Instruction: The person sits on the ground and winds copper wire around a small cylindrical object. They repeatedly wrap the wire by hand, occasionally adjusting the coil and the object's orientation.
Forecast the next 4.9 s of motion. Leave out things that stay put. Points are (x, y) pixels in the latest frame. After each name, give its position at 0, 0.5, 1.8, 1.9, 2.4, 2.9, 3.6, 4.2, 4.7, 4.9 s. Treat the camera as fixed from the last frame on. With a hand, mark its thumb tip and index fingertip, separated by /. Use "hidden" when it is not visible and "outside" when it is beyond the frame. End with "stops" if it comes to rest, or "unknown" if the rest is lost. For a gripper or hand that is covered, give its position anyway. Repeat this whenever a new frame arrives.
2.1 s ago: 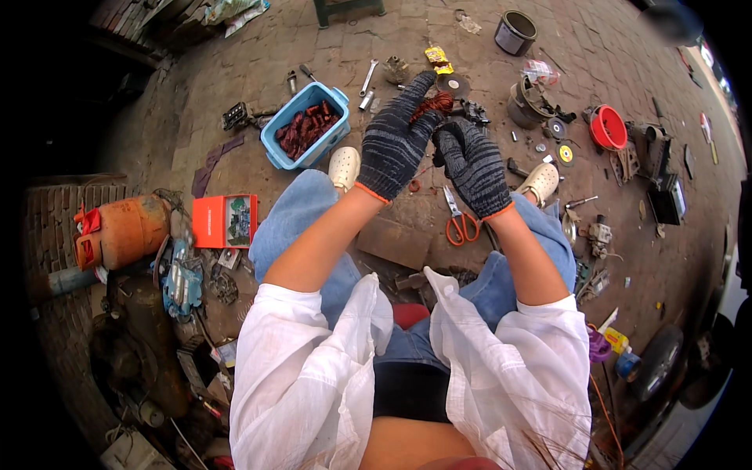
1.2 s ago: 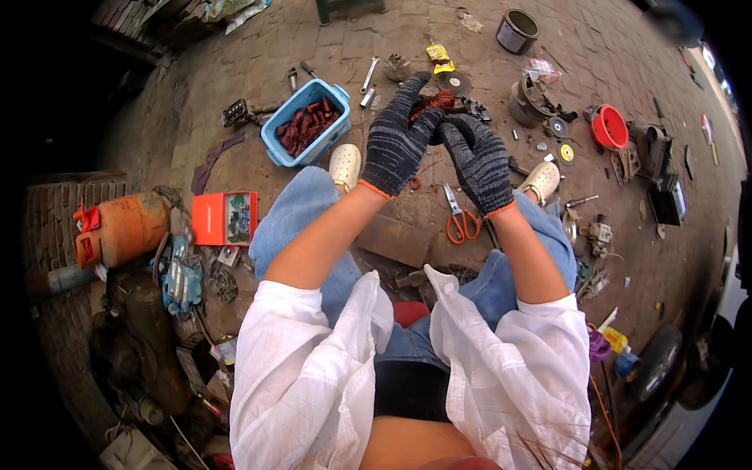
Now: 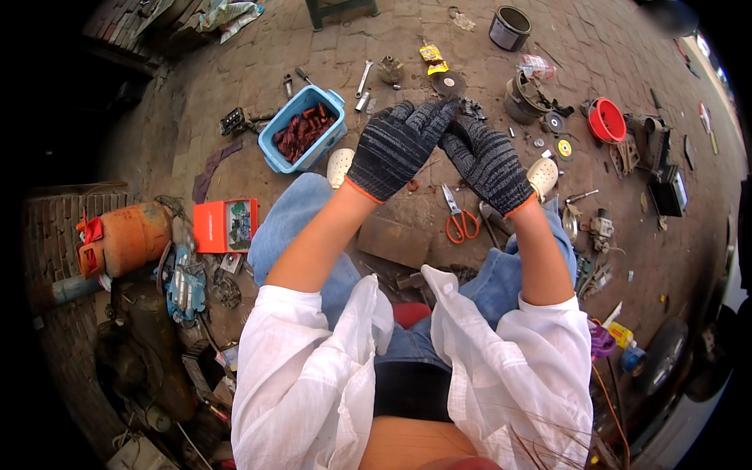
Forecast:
copper wire coil: (440, 110) (450, 115) (437, 156) (426, 154) (425, 111) (429, 141) (430, 143) (421, 101) (429, 101) (438, 107)
left hand: (430, 134)/(451, 102) (440, 134)/(445, 105) (430, 156)/(431, 143) (431, 160)/(428, 141) (413, 115)/(413, 103) (430, 142)/(423, 122) (423, 138)/(424, 125) (417, 110)/(412, 90) (426, 118)/(419, 84) (434, 128)/(428, 91)
right hand: (448, 137)/(446, 128) (461, 133)/(455, 126) (457, 136)/(450, 130) (449, 133)/(443, 133) (427, 146)/(420, 138) (449, 124)/(449, 119) (453, 122)/(445, 116) (434, 119)/(429, 125) (443, 114)/(444, 93) (449, 122)/(453, 92)

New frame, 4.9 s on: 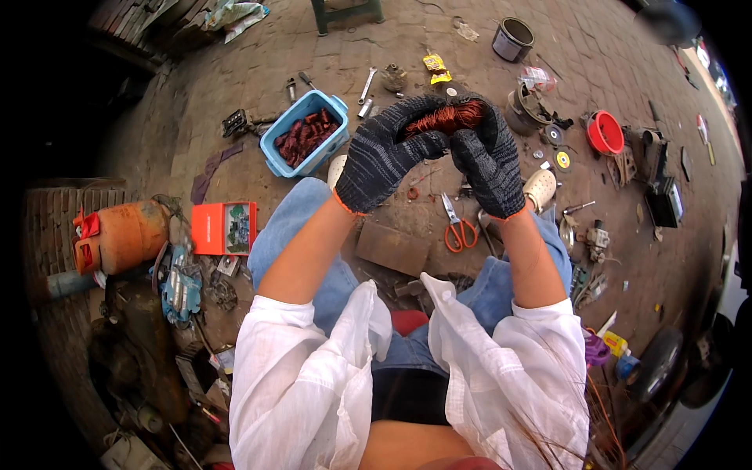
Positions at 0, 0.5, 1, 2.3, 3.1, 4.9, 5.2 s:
copper wire coil: (447, 119) (438, 134) (439, 126) (391, 103) (416, 178) (445, 188) (426, 161)
left hand: (442, 140)/(437, 102) (434, 153)/(435, 116) (410, 130)/(432, 127) (386, 111)/(394, 120) (435, 197)/(427, 185) (431, 199)/(433, 180) (428, 177)/(418, 161)
right hand: (457, 135)/(460, 105) (449, 150)/(453, 112) (459, 134)/(451, 98) (422, 168)/(412, 159) (438, 189)/(430, 174) (460, 185)/(452, 171) (449, 180)/(447, 171)

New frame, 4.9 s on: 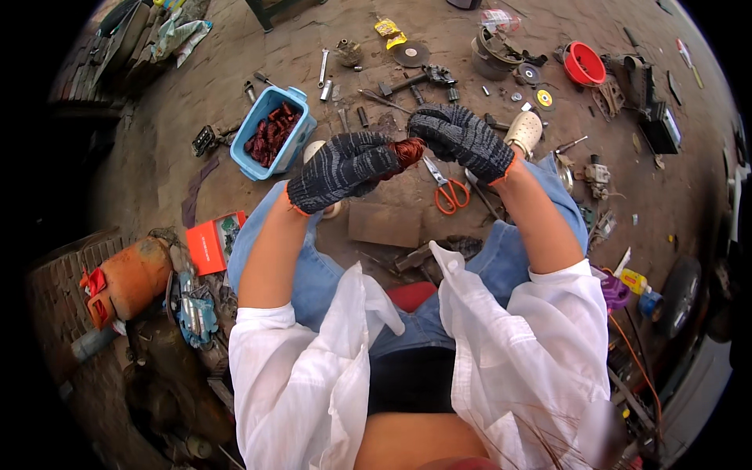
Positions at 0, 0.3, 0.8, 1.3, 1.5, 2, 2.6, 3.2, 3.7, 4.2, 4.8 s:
copper wire coil: (402, 155) (382, 131) (376, 107) (377, 128) (389, 147) (388, 115) (360, 111) (395, 155) (363, 137) (370, 104) (390, 138)
left hand: (388, 171)/(389, 150) (387, 147)/(375, 133) (376, 118)/(377, 116) (368, 139)/(374, 125) (379, 163)/(385, 140) (374, 144)/(386, 126) (364, 131)/(363, 107) (403, 175)/(400, 141) (383, 143)/(381, 117) (365, 146)/(368, 105) (400, 156)/(385, 125)
right hand: (423, 148)/(409, 135) (408, 145)/(405, 136) (423, 163)/(409, 149) (416, 150)/(404, 138) (417, 143)/(402, 129) (401, 144)/(397, 129) (408, 134)/(406, 120) (409, 132)/(402, 127) (401, 142)/(385, 118) (402, 129)/(393, 132) (397, 120)/(404, 113)

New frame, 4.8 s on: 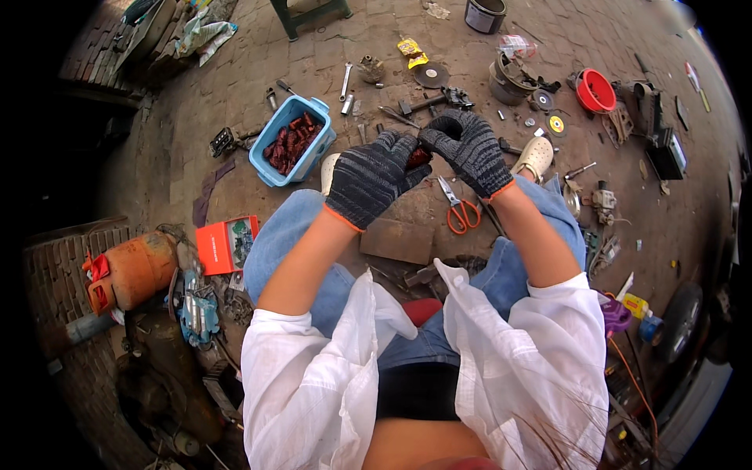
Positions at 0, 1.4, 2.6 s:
copper wire coil: (417, 155) (417, 236) (396, 194)
left hand: (425, 173)/(413, 142) (421, 230)/(429, 222) (387, 186)/(391, 191)
right hand: (424, 139)/(430, 133) (436, 227)/(427, 215) (487, 115)/(492, 117)

